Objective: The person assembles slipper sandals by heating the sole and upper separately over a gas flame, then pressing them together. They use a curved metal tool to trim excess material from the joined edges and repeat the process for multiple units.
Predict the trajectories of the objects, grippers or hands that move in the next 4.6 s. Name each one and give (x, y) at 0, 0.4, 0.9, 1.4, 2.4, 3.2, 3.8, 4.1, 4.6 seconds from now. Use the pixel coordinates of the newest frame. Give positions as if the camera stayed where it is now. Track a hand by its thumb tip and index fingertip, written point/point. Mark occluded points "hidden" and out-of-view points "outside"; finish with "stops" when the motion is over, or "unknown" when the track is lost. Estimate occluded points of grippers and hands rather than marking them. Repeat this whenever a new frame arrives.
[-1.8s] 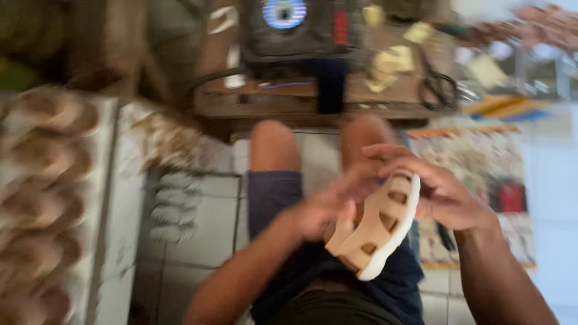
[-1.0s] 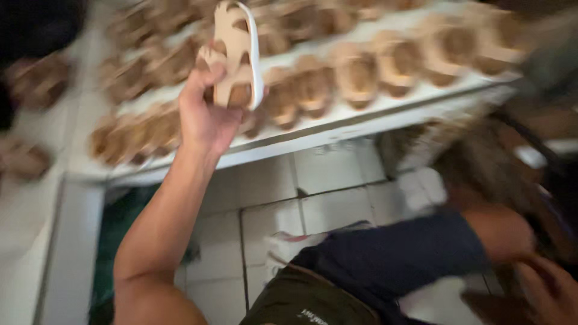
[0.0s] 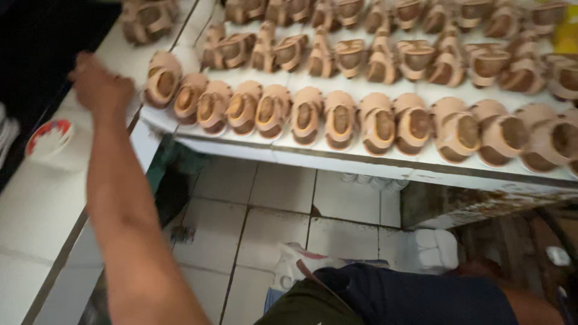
tan sandal upper on a wooden last: (287, 93) (327, 89) outside outside outside outside outside outside outside
left hand: (117, 68)/(60, 37) (302, 122)/(296, 82) outside (461, 274)/(464, 268) outside outside outside outside outside
right hand: (494, 275)/(502, 270) (492, 320)/(545, 308) outside outside outside outside outside outside outside

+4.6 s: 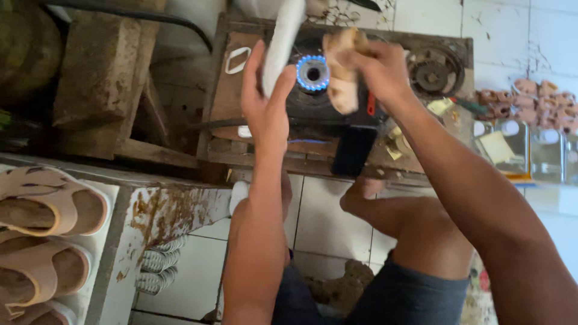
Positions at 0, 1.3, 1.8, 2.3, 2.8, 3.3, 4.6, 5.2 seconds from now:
tan sandal upper on a wooden last: (343, 70) (323, 57) (410, 158) (374, 255) (365, 268) (360, 296) outside outside
white rubber sole: (283, 43) (254, 80) (303, 126) (340, 242) (336, 254) (337, 267) (330, 308) (335, 319)
left hand: (291, 73)/(267, 47) (223, 73)/(233, 54) (265, 112)/(293, 87) (322, 232)/(336, 191) (325, 254)/(339, 213) (320, 280)/(339, 243) outside/(332, 293) outside/(338, 307)
right hand: (345, 58)/(346, 57) (307, 51)/(318, 30) (447, 138)/(396, 127) (357, 278)/(401, 230) (345, 288)/(391, 241) (337, 313)/(384, 275) outside/(380, 318) outside/(373, 312)

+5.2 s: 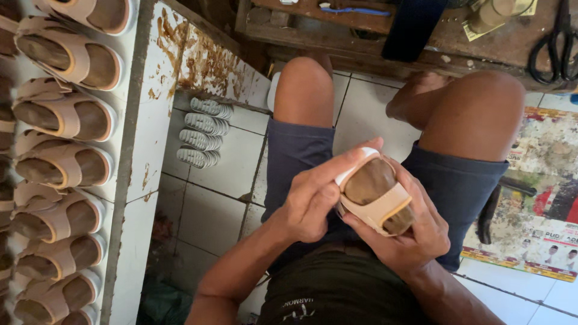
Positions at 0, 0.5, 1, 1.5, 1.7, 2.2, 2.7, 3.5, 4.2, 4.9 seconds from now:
tan sandal upper on a wooden last: (377, 196) (390, 244) (400, 271) (376, 255) (375, 255) (375, 255) (360, 212) (413, 79) (390, 128) (383, 194)
white rubber sole: (352, 167) (388, 196) (395, 239) (377, 223) (375, 223) (372, 227) (385, 202) (410, 101) (410, 182) (411, 184)
left hand: (331, 184)/(358, 151) (354, 217)/(385, 187) (363, 252)/(393, 223) (350, 225)/(370, 221) (348, 225)/(369, 223) (353, 237)/(369, 226) (357, 206)/(368, 164) (419, 104)/(422, 55) (424, 209)/(436, 158) (378, 202)/(397, 144)
right hand: (343, 209)/(398, 166) (396, 250)/(385, 240) (414, 272)/(426, 237) (379, 258)/(403, 230) (377, 256)/(402, 228) (371, 256)/(404, 227) (383, 257)/(368, 202) (429, 110)/(447, 80) (415, 169)/(393, 162) (414, 194)/(426, 158)

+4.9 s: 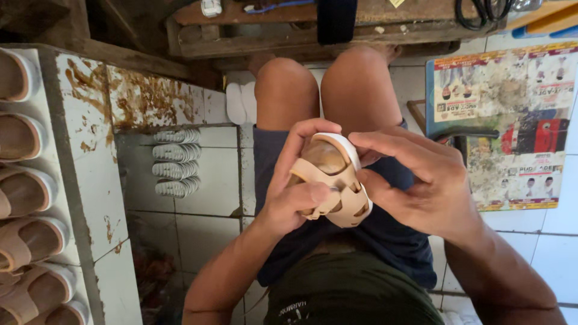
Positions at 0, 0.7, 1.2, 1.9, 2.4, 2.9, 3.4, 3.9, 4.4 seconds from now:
tan sandal upper on a wooden last: (331, 181) (339, 164) (370, 167) (331, 154) (332, 149) (334, 147) (338, 144) (362, 224) (358, 176)
white rubber sole: (354, 164) (353, 139) (371, 138) (352, 146) (356, 143) (356, 138) (359, 130) (395, 212) (363, 160)
dark curved metal cobbler's hammer: (460, 136) (460, 136) (458, 149) (430, 127) (442, 159) (444, 193) (441, 194) (463, 180) (460, 132)
left hand: (325, 191)/(333, 128) (361, 195)/(344, 118) (382, 201)/(370, 122) (327, 144)/(339, 116) (318, 136)/(337, 112) (312, 127)/(330, 104) (295, 111)/(320, 95) (359, 224)/(372, 187) (372, 201)/(360, 162)
right hand: (361, 173)/(359, 135) (378, 179)/(380, 148) (449, 150)/(461, 130) (379, 139)/(368, 127) (392, 168)/(378, 155) (399, 185)/(388, 166) (406, 193)/(390, 169) (451, 179)/(416, 170) (412, 167)/(390, 159)

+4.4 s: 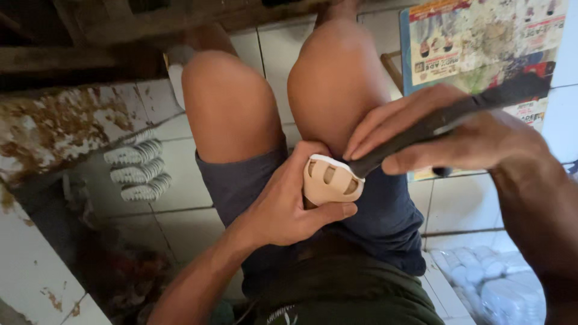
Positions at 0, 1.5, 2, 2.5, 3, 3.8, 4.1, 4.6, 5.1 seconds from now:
tan sandal upper on a wooden last: (331, 183) (313, 178) (307, 170) (302, 164) (300, 165) (304, 167) (305, 168) (308, 165) (316, 165)
white rubber sole: (335, 162) (339, 156) (331, 150) (329, 143) (328, 138) (332, 145) (328, 129) (329, 129) (325, 136)
dark curved metal cobbler's hammer: (447, 119) (427, 193) (429, 205) (417, 195) (410, 165) (413, 133) (411, 126) (427, 116) (431, 110)
left hand: (350, 213)/(331, 165) (309, 160)/(323, 142) (290, 146)/(312, 131) (300, 155)/(308, 129) (303, 156)/(307, 131) (305, 157)/(310, 131) (313, 160)/(314, 136) (324, 173)/(319, 143) (337, 186)/(323, 150)
right hand: (393, 171)/(366, 160) (378, 205)/(362, 176) (382, 212)/(367, 187) (364, 199)/(351, 174) (363, 181)/(348, 160) (372, 155)/(355, 135) (367, 152)/(352, 131) (382, 159)/(362, 137) (389, 160)/(362, 143)

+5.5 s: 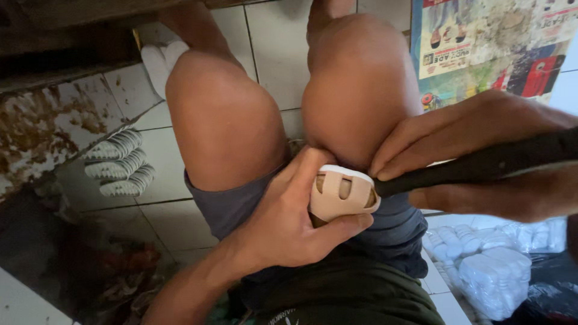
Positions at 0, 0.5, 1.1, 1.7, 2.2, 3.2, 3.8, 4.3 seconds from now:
tan sandal upper on a wooden last: (343, 195) (341, 193) (263, 158) (277, 141) (280, 138) (265, 148) (291, 162) (291, 197)
white rubber sole: (347, 172) (344, 167) (301, 124) (314, 105) (321, 101) (302, 114) (326, 121) (319, 168)
dark curved metal cobbler's hammer: (488, 162) (484, 131) (434, 212) (437, 226) (414, 226) (456, 179) (460, 164) (454, 204)
left hand: (364, 221)/(341, 177) (362, 222)/(337, 178) (268, 160)/(251, 122) (279, 125)/(277, 101) (276, 127)/(279, 96) (309, 165)/(191, 99) (337, 178)/(241, 107) (275, 212)/(270, 126)
right hand: (428, 198)/(394, 180) (420, 189)/(389, 172) (425, 213)/(381, 173) (399, 213)/(380, 168) (391, 219)/(367, 174) (404, 197)/(376, 168) (394, 181)/(372, 157) (389, 215)/(372, 189)

